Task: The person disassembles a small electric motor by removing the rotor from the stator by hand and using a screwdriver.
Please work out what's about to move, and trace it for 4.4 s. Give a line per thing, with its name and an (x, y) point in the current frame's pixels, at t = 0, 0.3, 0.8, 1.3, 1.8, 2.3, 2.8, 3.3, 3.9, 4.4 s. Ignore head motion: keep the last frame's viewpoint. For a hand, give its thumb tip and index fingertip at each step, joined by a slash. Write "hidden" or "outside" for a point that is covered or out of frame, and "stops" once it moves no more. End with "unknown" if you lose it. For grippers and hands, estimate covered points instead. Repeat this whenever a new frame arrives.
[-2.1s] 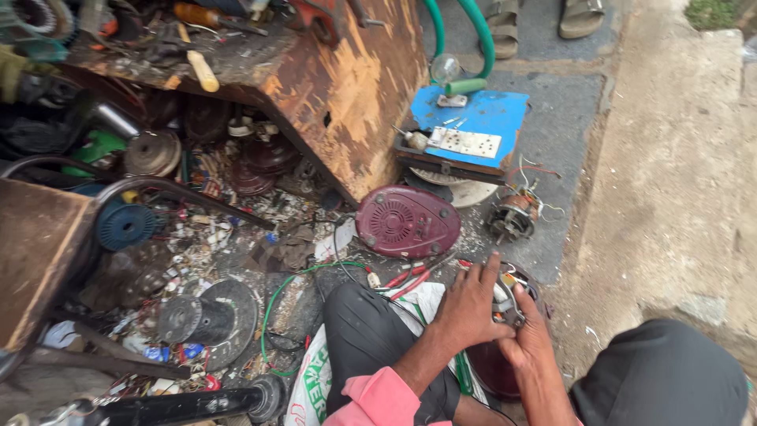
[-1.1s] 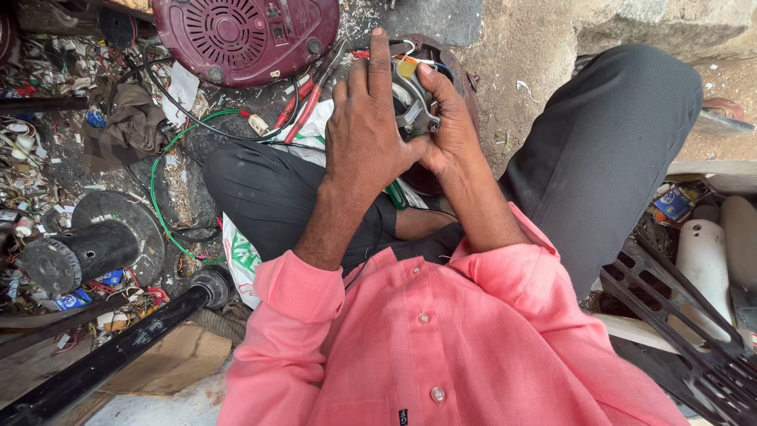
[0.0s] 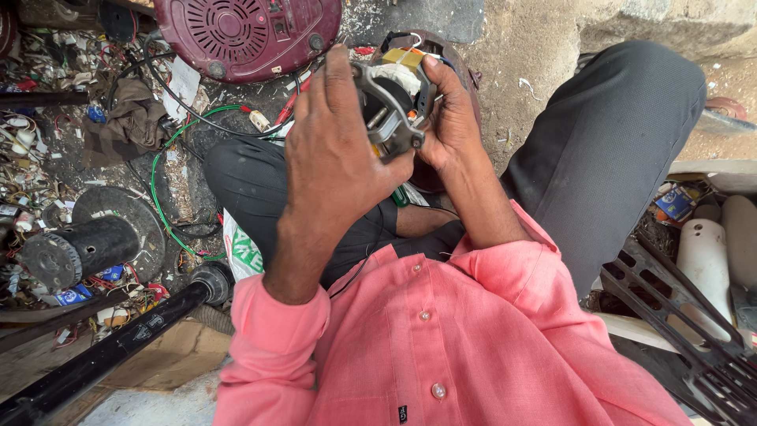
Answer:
motor stator with copper coils and yellow tape: (402, 80) (401, 70) (412, 66) (405, 74) (400, 77) (395, 91) (395, 95) (397, 91) (413, 75) (420, 69)
motor rotor with black fan: (388, 101) (394, 96) (404, 98) (390, 105) (385, 108) (373, 124) (372, 128) (375, 126) (371, 126) (332, 140)
silver metal motor end bracket: (378, 112) (274, 120) (325, 105) (317, 102) stops
left hand: (404, 152)/(332, 46) (318, 155)/(236, 65) (348, 138)/(316, 66) (404, 136)/(399, 69) (400, 134)/(389, 74) (399, 149)/(349, 96) (395, 153)/(346, 99) (395, 151)/(349, 98) (376, 168)/(332, 115) (342, 178)/(297, 132)
right hand: (429, 60)/(401, 56) (438, 52)/(399, 47) (450, 54)/(408, 49) (433, 60)/(405, 52) (431, 66)/(405, 57) (400, 106)/(425, 60) (396, 114)/(422, 64) (405, 105)/(423, 62) (445, 71)/(430, 49) (458, 53)/(427, 33)

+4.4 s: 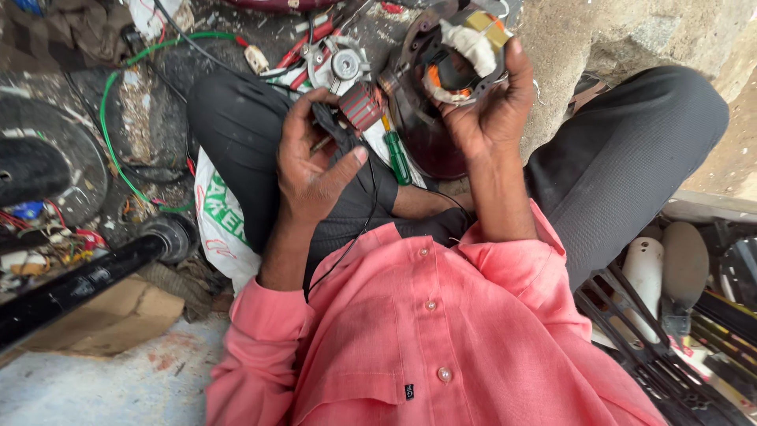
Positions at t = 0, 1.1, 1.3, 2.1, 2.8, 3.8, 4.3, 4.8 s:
motor rotor with black fan: (358, 109) (355, 111) (357, 111) (334, 85) (352, 97) (363, 107) (292, 125) (287, 123)
left hand: (361, 154)/(319, 92) (334, 154)/(339, 93) (336, 155)/(341, 94) (286, 112)/(347, 93) (309, 125)/(349, 100) (320, 136)/(357, 101) (244, 140)/(330, 124) (235, 141)/(324, 128)
right hand: (516, 48)/(478, 21) (530, 34)/(485, 5) (525, 33)/(487, 5) (526, 30)/(487, 2) (529, 34)/(490, 2) (533, 36)/(492, 6) (527, 33)/(491, 4) (526, 34)/(491, 1)

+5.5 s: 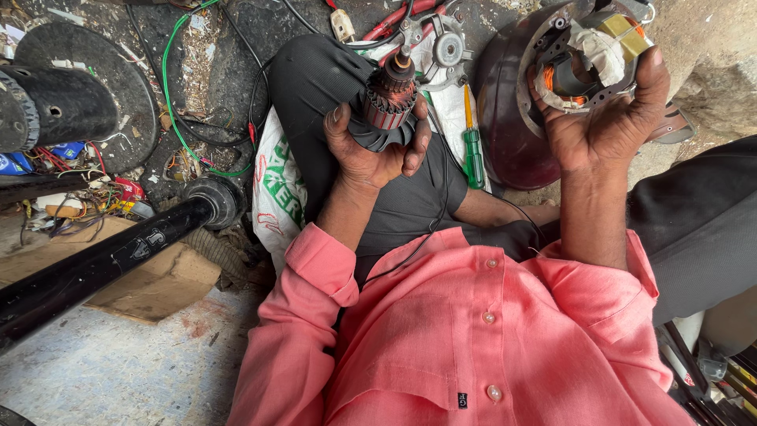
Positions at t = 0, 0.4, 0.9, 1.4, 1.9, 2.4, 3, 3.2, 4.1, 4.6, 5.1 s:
motor stator with copper coils and yellow tape: (588, 59) (582, 66) (587, 68) (595, 66) (594, 72) (631, 79) (667, 82) (678, 71) outside outside outside
motor rotor with black fan: (389, 99) (400, 106) (407, 105) (409, 101) (410, 101) (407, 97) stops
left hand: (329, 105)/(419, 110) (342, 112)/(427, 115) (348, 113)/(432, 111) (356, 109)/(433, 107) (356, 111)/(433, 109) (353, 105)/(426, 107) (352, 104)/(426, 97) (345, 107)/(426, 96) stops
right hand: (659, 64)/(616, 24) (654, 69)/(612, 30) (661, 65)/(617, 31) (666, 71)/(624, 34) (663, 75)/(625, 38) (714, 83)/(623, 45) outside/(660, 59) outside/(673, 38) outside outside (469, 24)/outside

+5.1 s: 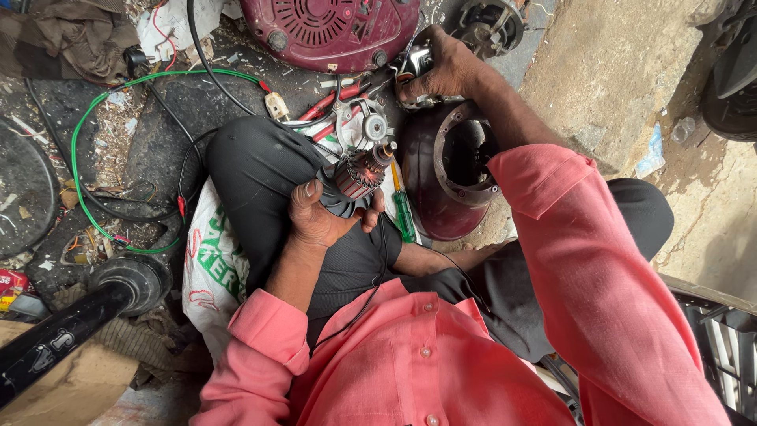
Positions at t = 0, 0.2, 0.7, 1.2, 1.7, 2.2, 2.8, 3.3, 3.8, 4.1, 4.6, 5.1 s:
motor stator with copper coils and yellow tape: (415, 73) (415, 75) (423, 87) stops
motor rotor with black fan: (360, 174) (359, 175) (356, 170) (450, 192) (467, 196) (495, 186) (503, 185) (503, 185) (501, 188) stops
left hand: (307, 186)/(374, 172) (307, 185)/(372, 174) (308, 183)/(370, 171) (439, 226)/(427, 178) (458, 238)/(439, 178) (386, 185)/(361, 139) (373, 156)/(381, 116) (371, 138)/(376, 101) (373, 141)/(377, 105) (372, 145)/(377, 109) (374, 144)/(382, 108) (383, 127)/(373, 92)
right hand: (403, 101)/(417, 41) (405, 104)/(420, 44) (424, 83)/(446, 22) (455, 219)/(455, 179) (467, 215)/(463, 185) (497, 198)/(496, 178) (509, 190)/(500, 179) (509, 190)/(501, 181) (508, 192)/(499, 182) (508, 191)/(500, 179) (504, 190)/(497, 181) (502, 192)/(496, 182)

